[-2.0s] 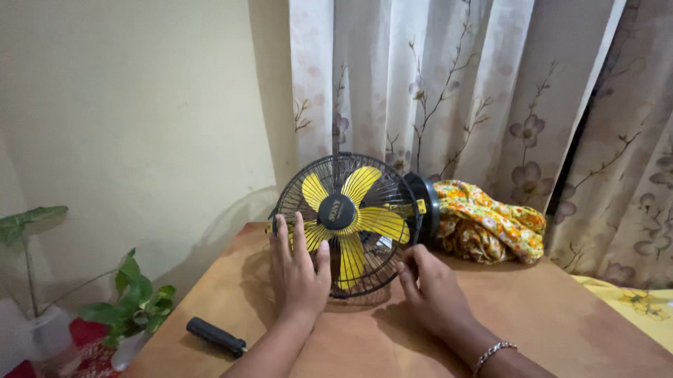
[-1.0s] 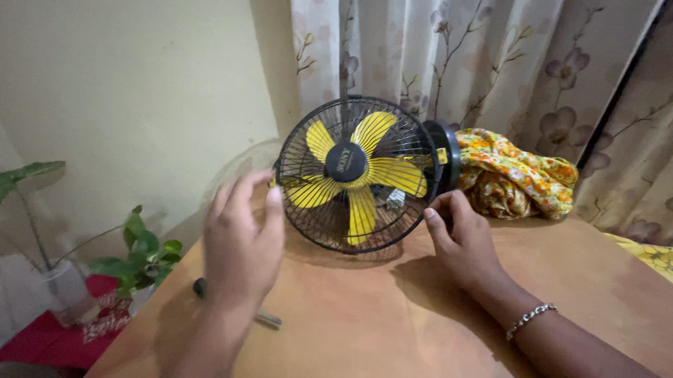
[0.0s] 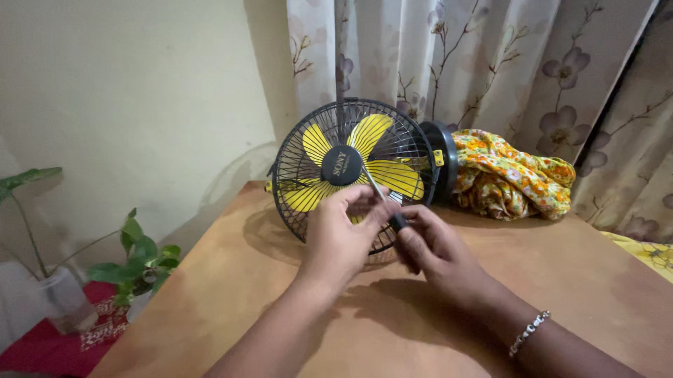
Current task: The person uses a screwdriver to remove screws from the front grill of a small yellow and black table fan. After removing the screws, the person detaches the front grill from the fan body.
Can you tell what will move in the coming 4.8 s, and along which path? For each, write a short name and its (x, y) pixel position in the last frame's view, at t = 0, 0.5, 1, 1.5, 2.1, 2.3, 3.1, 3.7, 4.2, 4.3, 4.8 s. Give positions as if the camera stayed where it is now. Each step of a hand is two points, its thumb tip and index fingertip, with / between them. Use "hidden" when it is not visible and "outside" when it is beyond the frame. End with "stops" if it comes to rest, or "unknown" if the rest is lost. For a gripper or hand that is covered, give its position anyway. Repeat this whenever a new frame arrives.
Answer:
black-handled screwdriver: (393, 215) (472, 179) (465, 176) (490, 197) (492, 177) (492, 178) (483, 165) (490, 165) (475, 161) (476, 160) (479, 153)
yellow and black table fan: (353, 174) (357, 175) (350, 187) (350, 187) (355, 187) stops
left hand: (390, 202)/(376, 196) (285, 181)/(292, 188) (252, 184)/(301, 184) (254, 185)/(293, 185) (259, 186)/(286, 188) (263, 186)/(285, 188) (263, 183)/(291, 180) (263, 185)/(286, 187) stops
right hand: (403, 231)/(390, 223) (455, 197)/(446, 193) (460, 192)/(451, 198) (493, 215)/(489, 186) (502, 183)/(499, 176) (498, 181)/(497, 176) (477, 171)/(487, 168) (476, 162)/(506, 155) (467, 173)/(473, 154) (463, 164)/(478, 142) (475, 156)/(490, 142)

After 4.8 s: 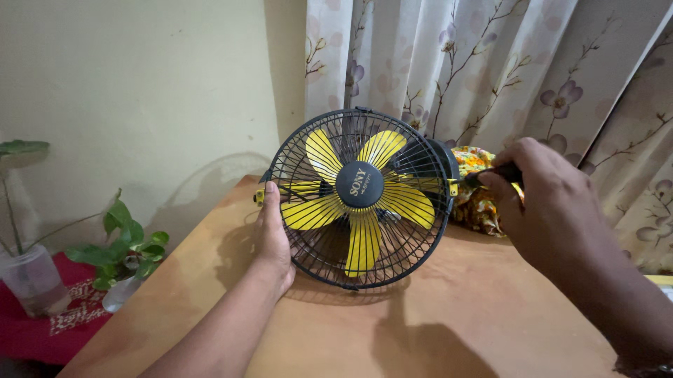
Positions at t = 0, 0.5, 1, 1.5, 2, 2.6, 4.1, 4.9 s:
black-handled screwdriver: (494, 175) (494, 178) (493, 180) (495, 180) (495, 174) (493, 170) (485, 165) (484, 167)
left hand: (269, 184)/(293, 187) (269, 185)/(292, 187) (270, 185)/(292, 188) (270, 185)/(290, 190) (351, 224)/(341, 181) (367, 225)/(369, 189) stops
right hand: (489, 178)/(505, 165) (507, 169)/(539, 169) (494, 193)/(500, 173) (509, 176)/(525, 175) (500, 174)/(521, 161) (503, 178)/(509, 154) (495, 151)/(521, 128) (496, 164)/(525, 168)

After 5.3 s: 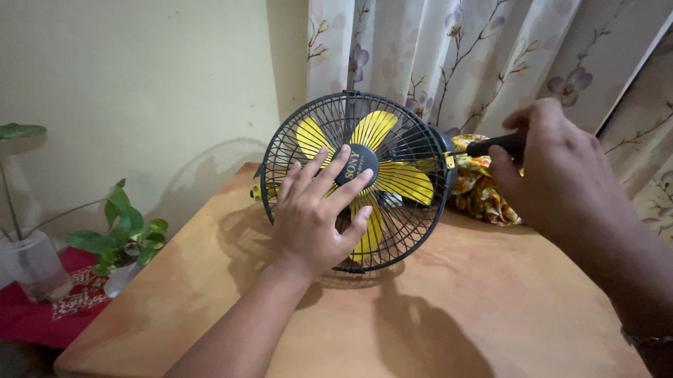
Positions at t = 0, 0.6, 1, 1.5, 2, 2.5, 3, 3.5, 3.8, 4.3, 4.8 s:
black-handled screwdriver: (491, 146) (492, 152) (493, 146) (496, 148) (494, 161) (490, 173) (483, 144) (461, 146) (457, 149) (455, 149) (454, 144)
right hand: (499, 153)/(526, 127) (503, 149)/(520, 139) (488, 153)/(511, 121) (508, 160)/(509, 139) (493, 176)/(502, 161) (504, 202)/(508, 172) (457, 159)/(473, 153) (446, 153)/(459, 143) (448, 158)/(449, 140) (452, 157)/(451, 139) (447, 153)/(460, 145)

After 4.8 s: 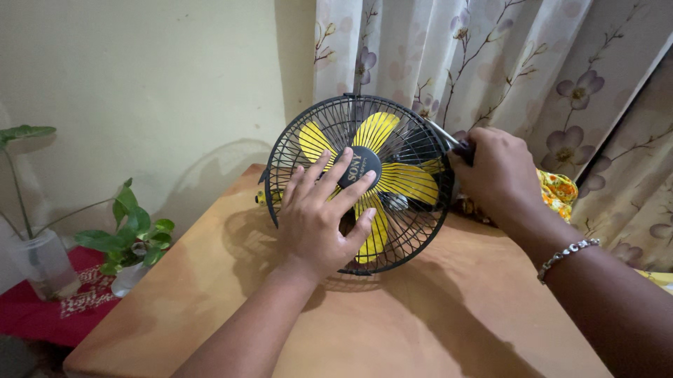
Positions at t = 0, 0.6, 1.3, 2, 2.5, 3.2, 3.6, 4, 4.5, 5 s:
black-handled screwdriver: (459, 147) (468, 147) (470, 150) (485, 133) (503, 217) (505, 175) (506, 162) (510, 159) (506, 166) (513, 173)
left hand: (370, 210)/(372, 173) (369, 210)/(371, 172) (370, 210)/(372, 173) (370, 211)/(372, 173) (368, 210)/(370, 172) (307, 171)/(259, 158) (285, 173)/(244, 193) (270, 174)/(271, 183) (277, 175)/(267, 179) (276, 175)/(267, 179)
right hand: (451, 156)/(464, 148) (451, 155)/(469, 150) (453, 155)/(466, 139) (473, 142)/(475, 131) (491, 237)/(498, 235) (514, 187)/(508, 175) (519, 173)/(527, 156) (522, 157)/(539, 147) (517, 163)/(531, 157) (524, 167)/(538, 164)

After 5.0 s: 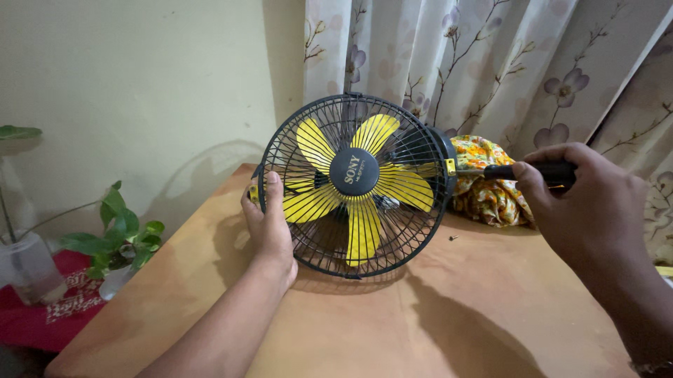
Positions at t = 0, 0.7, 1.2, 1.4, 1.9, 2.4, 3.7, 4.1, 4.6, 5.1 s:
black-handled screwdriver: (507, 171) (506, 172) (508, 171) (511, 170) (508, 175) (502, 170) (498, 178) stops
left hand: (271, 175)/(261, 180) (272, 175)/(260, 181) (271, 175)/(262, 179) (272, 176)/(262, 178) (277, 176)/(263, 177) (281, 175)/(267, 175) (283, 173)/(272, 170) stops
right hand: (518, 166)/(532, 162) (518, 169)/(531, 164) (521, 164)/(535, 162) (528, 165)/(544, 163) (524, 172)/(540, 170) (500, 154)/(532, 164) (499, 185)/(511, 162) (516, 174)/(542, 190) (504, 195)/(512, 159) (511, 188)/(518, 177)

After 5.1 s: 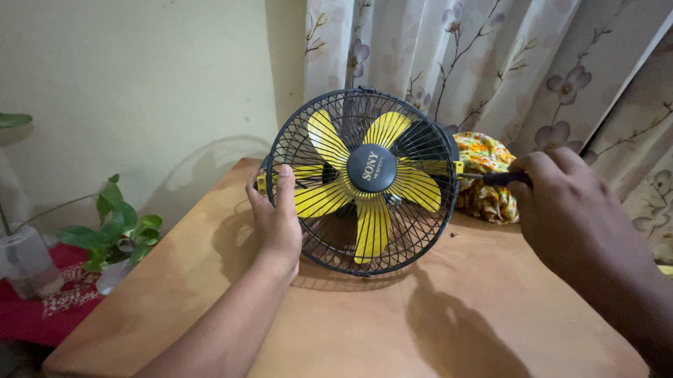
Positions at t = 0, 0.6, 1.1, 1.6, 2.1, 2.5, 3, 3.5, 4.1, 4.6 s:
black-handled screwdriver: (504, 178) (505, 180) (505, 178) (508, 179) (508, 183) (503, 193) (507, 196) (506, 185) (505, 198) (503, 193)
right hand: (516, 185)/(523, 174) (529, 177)/(544, 183) (517, 169)/(544, 154) (520, 189)/(533, 150) (525, 197)/(520, 176) (511, 197)/(529, 199) (520, 222)/(523, 191) (530, 172)/(549, 158) (515, 219)/(524, 201) (510, 213)/(518, 189)

